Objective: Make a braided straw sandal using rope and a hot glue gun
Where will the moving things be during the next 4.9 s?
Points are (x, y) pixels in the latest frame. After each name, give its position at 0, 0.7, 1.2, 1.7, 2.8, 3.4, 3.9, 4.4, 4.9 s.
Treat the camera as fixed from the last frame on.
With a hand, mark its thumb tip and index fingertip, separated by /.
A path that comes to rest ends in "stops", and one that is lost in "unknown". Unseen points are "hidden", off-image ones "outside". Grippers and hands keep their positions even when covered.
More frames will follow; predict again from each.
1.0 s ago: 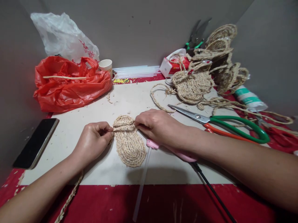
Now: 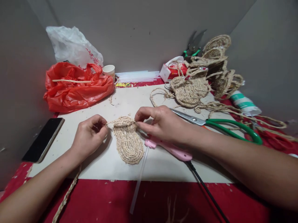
left hand: (107, 128)/(106, 126) (137, 172)/(133, 175) unknown
right hand: (140, 124)/(137, 126) (145, 177)/(152, 173) unknown

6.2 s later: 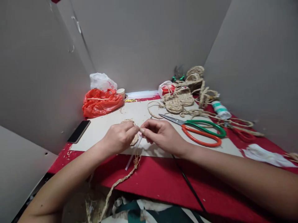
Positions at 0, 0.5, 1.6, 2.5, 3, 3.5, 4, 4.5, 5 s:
woven straw sandal: (133, 136) (133, 136) (133, 136) (128, 131) (122, 138) (115, 134) (122, 139) (131, 137) (137, 139)
long braided straw rope: (108, 198) (87, 194) (99, 196) (109, 193) (90, 217) (82, 220) (83, 185) (103, 168) (110, 150)
left hand: (135, 132)/(137, 134) (93, 112)/(95, 113) (118, 109)/(118, 111) (127, 119)/(127, 121) (116, 126)/(116, 128) (95, 120)/(98, 121) (109, 133)/(113, 134) (115, 130)/(119, 132) (127, 127)/(129, 130)
right hand: (139, 130)/(142, 134) (148, 117)/(147, 121) (152, 116)/(151, 120) (145, 124)/(144, 127) (124, 138)/(132, 136) (120, 128)/(117, 125) (126, 133)/(123, 130) (128, 128)/(126, 129) (136, 130)/(136, 129)

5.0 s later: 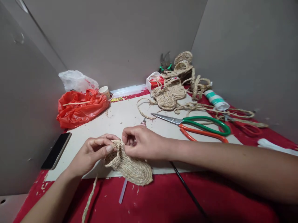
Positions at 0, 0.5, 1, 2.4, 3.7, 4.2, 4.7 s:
woven straw sandal: (129, 165) (130, 175) (131, 174) (121, 181) (131, 179) (132, 182) (129, 180)
long braided straw rope: (89, 199) (93, 189) (93, 191) outside (97, 211) (96, 204) (94, 201)
left hand: (113, 148)/(116, 154) (114, 152)/(118, 156) (116, 154)/(118, 158) (119, 162)/(122, 162) (123, 171)/(128, 165) (124, 175)/(130, 167) (121, 177)/(125, 169)
right hand: (127, 150)/(125, 148) (130, 155)/(128, 151) (131, 157)/(128, 153) (122, 159)/(124, 157) (131, 154)/(133, 155) (134, 159)/(131, 157) (131, 157)/(128, 155)

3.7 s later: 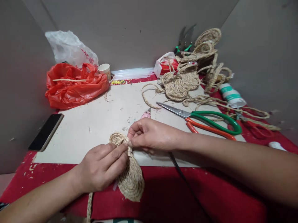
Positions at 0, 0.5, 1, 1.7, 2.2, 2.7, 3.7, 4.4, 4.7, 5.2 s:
woven straw sandal: (129, 170) (127, 172) (125, 170) (129, 183) (124, 182) (137, 209) outside outside outside outside
long braided straw rope: (89, 206) (88, 196) (86, 194) (80, 211) (78, 208) outside hidden hidden outside outside
left hand: (120, 162)/(126, 156) (121, 165)/(128, 158) (117, 168)/(123, 160) (123, 176)/(127, 167) (118, 169)/(123, 163) (119, 187)/(128, 180) (136, 205)/(145, 203) (143, 195)/(136, 203) (145, 194)/(132, 175) (145, 194)/(144, 172)
right hand: (131, 145)/(133, 146) (134, 150)/(131, 147) (131, 148)/(128, 146) (133, 157)/(130, 155) (125, 155)/(127, 152) (135, 168)/(136, 163) (147, 196)/(151, 190) (142, 202)/(147, 191) (143, 205)/(148, 192) (144, 199)/(147, 189)

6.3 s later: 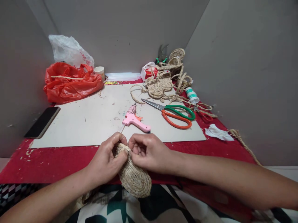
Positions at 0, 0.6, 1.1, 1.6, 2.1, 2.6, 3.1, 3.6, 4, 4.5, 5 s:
woven straw sandal: (133, 172) (133, 173) (136, 175) (137, 182) (136, 182) (133, 181) (134, 184) (132, 180) (131, 157) stops
long braided straw rope: (86, 197) (87, 197) (91, 196) (88, 198) (88, 198) (88, 197) (87, 199) (92, 191) (100, 179) (103, 176) (102, 173)
left hand: (125, 151)/(127, 149) (122, 150)/(124, 149) (124, 154)/(126, 155) (127, 158)/(128, 160) (126, 161)/(126, 160) (123, 160)/(122, 157) (124, 162)/(123, 160) (123, 149)/(122, 151) (121, 136)/(123, 136) (122, 140)/(122, 140) (123, 137)/(121, 139)
right hand: (134, 156)/(133, 155) (132, 156)/(130, 156) (129, 154)/(129, 155) (130, 158)/(132, 159) (131, 160)/(133, 159) (128, 150)/(129, 153) (129, 159)/(133, 161) (128, 153)/(128, 151) (131, 146)/(123, 134) (132, 142)/(123, 134) (130, 143)/(120, 135)

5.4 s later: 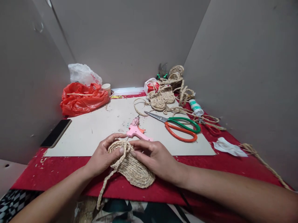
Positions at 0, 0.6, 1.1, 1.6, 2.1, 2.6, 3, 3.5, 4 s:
woven straw sandal: (132, 165) (137, 173) (139, 176) (137, 171) (138, 162) (137, 164) (140, 170) (141, 168) (138, 178)
long braided straw rope: (106, 180) (109, 188) (110, 192) (108, 186) outside outside outside outside (114, 205)
left hand: (125, 150)/(126, 140) (124, 155)/(131, 151) (120, 153)/(127, 151) (119, 150)/(123, 144) (128, 159)/(129, 153) (133, 154)/(132, 163) (132, 154)/(131, 160) (131, 157)/(127, 153) (127, 163)/(126, 160)
right hand: (132, 152)/(126, 146) (130, 157)/(129, 152) (132, 158)/(129, 154) (132, 155)/(129, 147) (136, 151)/(132, 139) (138, 154)/(130, 144) (136, 154)/(131, 141) (139, 157)/(132, 150) (137, 174)/(130, 167)

